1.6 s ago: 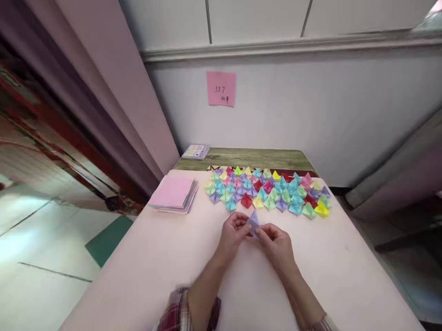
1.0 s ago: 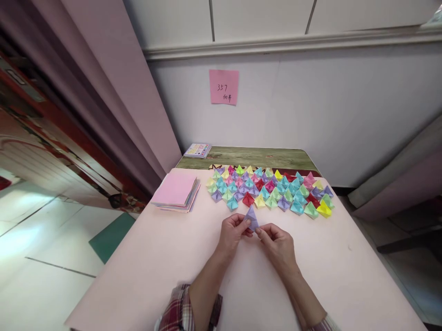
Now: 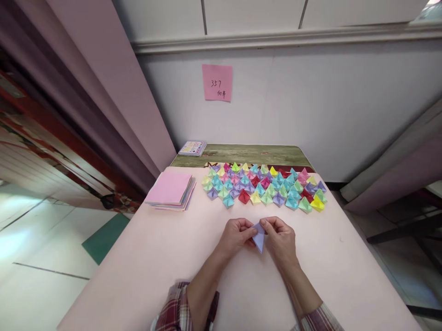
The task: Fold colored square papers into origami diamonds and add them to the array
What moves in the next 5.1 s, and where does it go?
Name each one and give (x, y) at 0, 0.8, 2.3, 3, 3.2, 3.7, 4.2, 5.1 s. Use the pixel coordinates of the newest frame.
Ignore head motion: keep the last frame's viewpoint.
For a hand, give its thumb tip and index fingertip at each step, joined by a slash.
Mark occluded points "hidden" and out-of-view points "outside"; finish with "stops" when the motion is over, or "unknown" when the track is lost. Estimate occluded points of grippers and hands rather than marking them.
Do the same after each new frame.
purple origami diamond: (259, 236) (252, 221) (251, 229) (257, 225) (254, 228) (253, 231) (258, 232) (256, 222)
left hand: (261, 230)/(256, 232) (248, 216)/(245, 219) (248, 214)/(254, 226) (253, 222)/(262, 221) (253, 220)/(258, 225) (255, 224)/(253, 221) (263, 235)/(260, 231) (257, 226)/(256, 217)
right hand: (262, 220)/(262, 224) (260, 220)/(256, 224) (263, 228)/(254, 223) (268, 226)/(261, 220) (266, 227)/(256, 221) (257, 223)/(257, 216) (260, 220)/(260, 225) (265, 219)/(260, 219)

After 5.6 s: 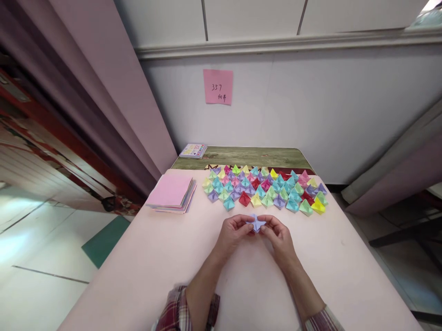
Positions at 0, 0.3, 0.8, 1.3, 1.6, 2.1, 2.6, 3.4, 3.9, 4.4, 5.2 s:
purple origami diamond: (258, 224) (257, 226) (255, 227) (253, 227) (252, 228) (253, 236) (248, 228) (254, 221) stops
left hand: (254, 225)/(255, 220) (256, 226)/(256, 220) (254, 223)/(252, 217) (252, 222)/(252, 216) (250, 222)/(251, 217) (253, 225)/(253, 227) (247, 219)/(244, 223) (249, 220)/(249, 221) (252, 222)/(253, 221) (252, 222)/(251, 221) (254, 225)/(253, 221)
right hand: (261, 226)/(259, 219) (263, 221)/(260, 223) (260, 224)/(262, 223) (259, 223)/(259, 218) (257, 224)/(254, 221) (255, 228)/(254, 232) (250, 234)/(250, 233) (259, 229)/(255, 219) (260, 227)/(262, 219) (259, 226)/(264, 216) (259, 227)/(255, 223)

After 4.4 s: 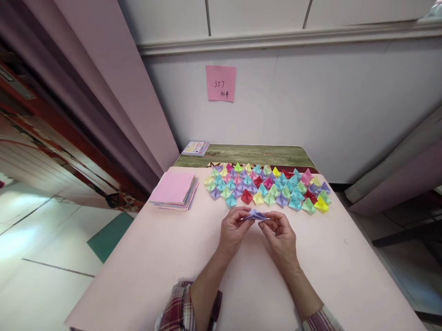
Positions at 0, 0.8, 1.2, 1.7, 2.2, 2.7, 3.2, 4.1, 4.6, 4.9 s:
purple origami diamond: (256, 216) (254, 218) (256, 217) (254, 219) (253, 220) (253, 220) (253, 222) (254, 222) (257, 227) (256, 227)
right hand: (261, 224)/(266, 214) (261, 225)/(257, 221) (264, 223)/(263, 220) (263, 224)/(258, 223) (262, 224)/(261, 226) (262, 223)/(260, 227) (260, 225)/(260, 224) (259, 224)/(258, 225) (261, 224)/(262, 229) (260, 223)/(261, 228)

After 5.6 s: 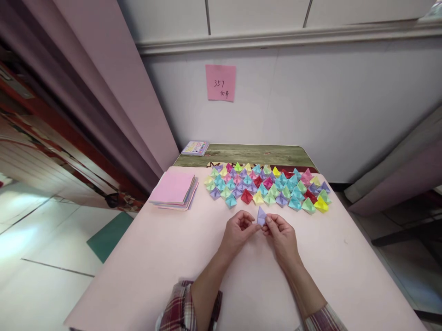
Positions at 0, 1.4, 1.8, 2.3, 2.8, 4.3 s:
right hand: (266, 218)/(264, 218) (265, 219)/(262, 218) (261, 223)/(258, 221) (260, 223)/(258, 217) (258, 225)/(256, 220) (258, 230)/(252, 218)

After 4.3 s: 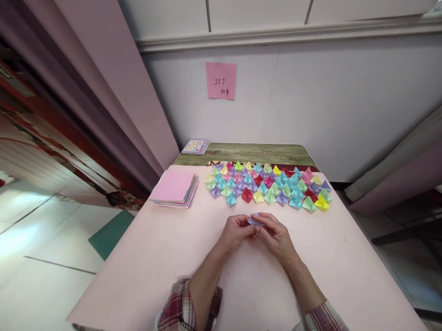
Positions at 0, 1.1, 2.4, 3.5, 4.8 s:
purple origami diamond: (255, 222) (256, 221) (254, 220) (258, 227) (252, 237)
left hand: (261, 228)/(259, 227) (261, 224)/(250, 219) (261, 225)/(253, 219) (258, 222)/(256, 231) (252, 219)/(251, 224)
right hand: (257, 228)/(252, 217) (258, 224)/(254, 219) (261, 224)/(257, 221) (261, 224)/(260, 231) (256, 235)/(258, 237)

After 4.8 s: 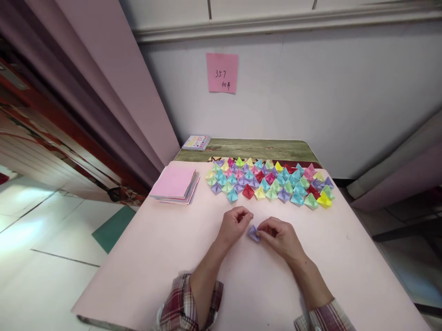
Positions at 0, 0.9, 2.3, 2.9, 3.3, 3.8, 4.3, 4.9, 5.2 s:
purple origami diamond: (253, 234) (257, 223) (262, 226) (261, 225) (262, 225) (260, 226) (259, 226) (256, 224) (254, 222)
left hand: (253, 215)/(253, 220) (250, 219)/(252, 221) (250, 227)/(258, 226) (252, 228)/(255, 226) (254, 229)/(257, 226) (255, 225)/(257, 227) (255, 224)/(258, 225) stops
right hand: (258, 232)/(259, 233) (266, 223)/(267, 225) (268, 230)/(263, 223) (266, 229)/(261, 225) (265, 227)/(261, 223) (267, 227)/(263, 225) (267, 226)/(264, 225) (268, 229)/(260, 224) (265, 229)/(259, 229)

